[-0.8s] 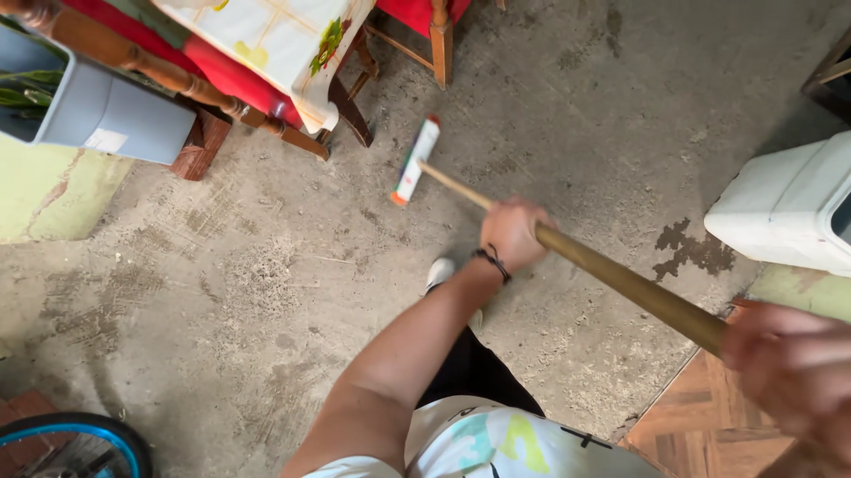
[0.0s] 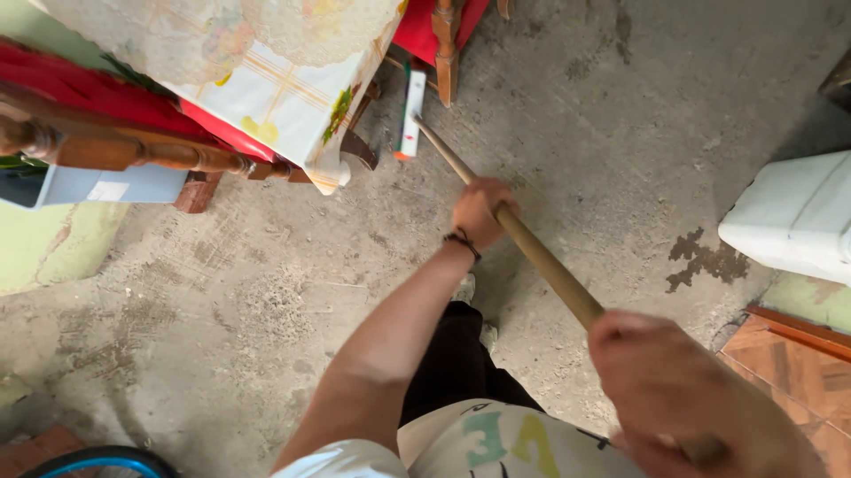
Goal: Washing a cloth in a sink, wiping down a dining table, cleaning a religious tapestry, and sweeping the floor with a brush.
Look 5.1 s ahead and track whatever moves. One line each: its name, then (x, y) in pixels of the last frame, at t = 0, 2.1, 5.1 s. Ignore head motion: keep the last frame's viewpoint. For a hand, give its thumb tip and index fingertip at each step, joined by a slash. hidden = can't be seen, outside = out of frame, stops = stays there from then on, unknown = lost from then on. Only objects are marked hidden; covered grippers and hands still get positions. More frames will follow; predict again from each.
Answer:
long wooden-handled broom with white and orange head: (516, 228) (595, 326) outside
left hand: (510, 209)/(508, 207) (583, 344)/(574, 346) outside
right hand: (610, 406)/(643, 420) (831, 444)/(821, 419) unknown

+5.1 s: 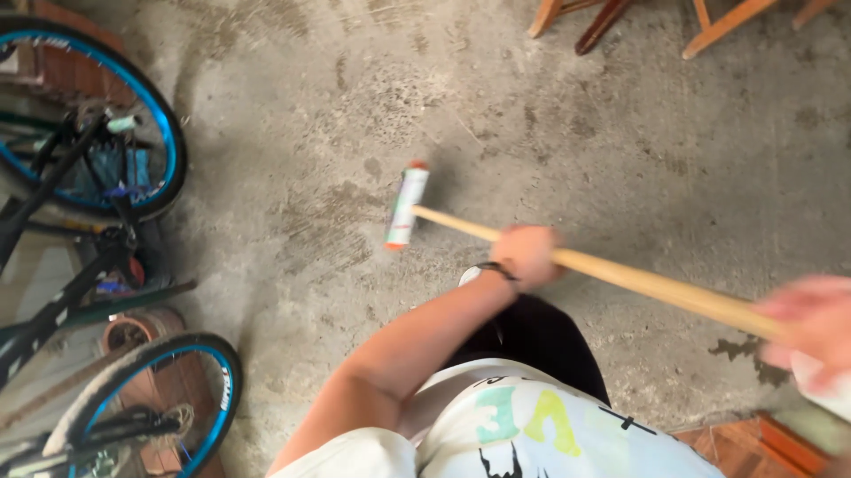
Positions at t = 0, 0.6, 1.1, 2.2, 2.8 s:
long wooden-handled broom with white and orange head: (569, 259) (489, 303) (507, 360) (471, 474) outside
left hand: (558, 268)/(553, 262) (478, 290)/(479, 284) (495, 361)/(491, 358) (487, 444)/(483, 434) (352, 465)/(348, 453)

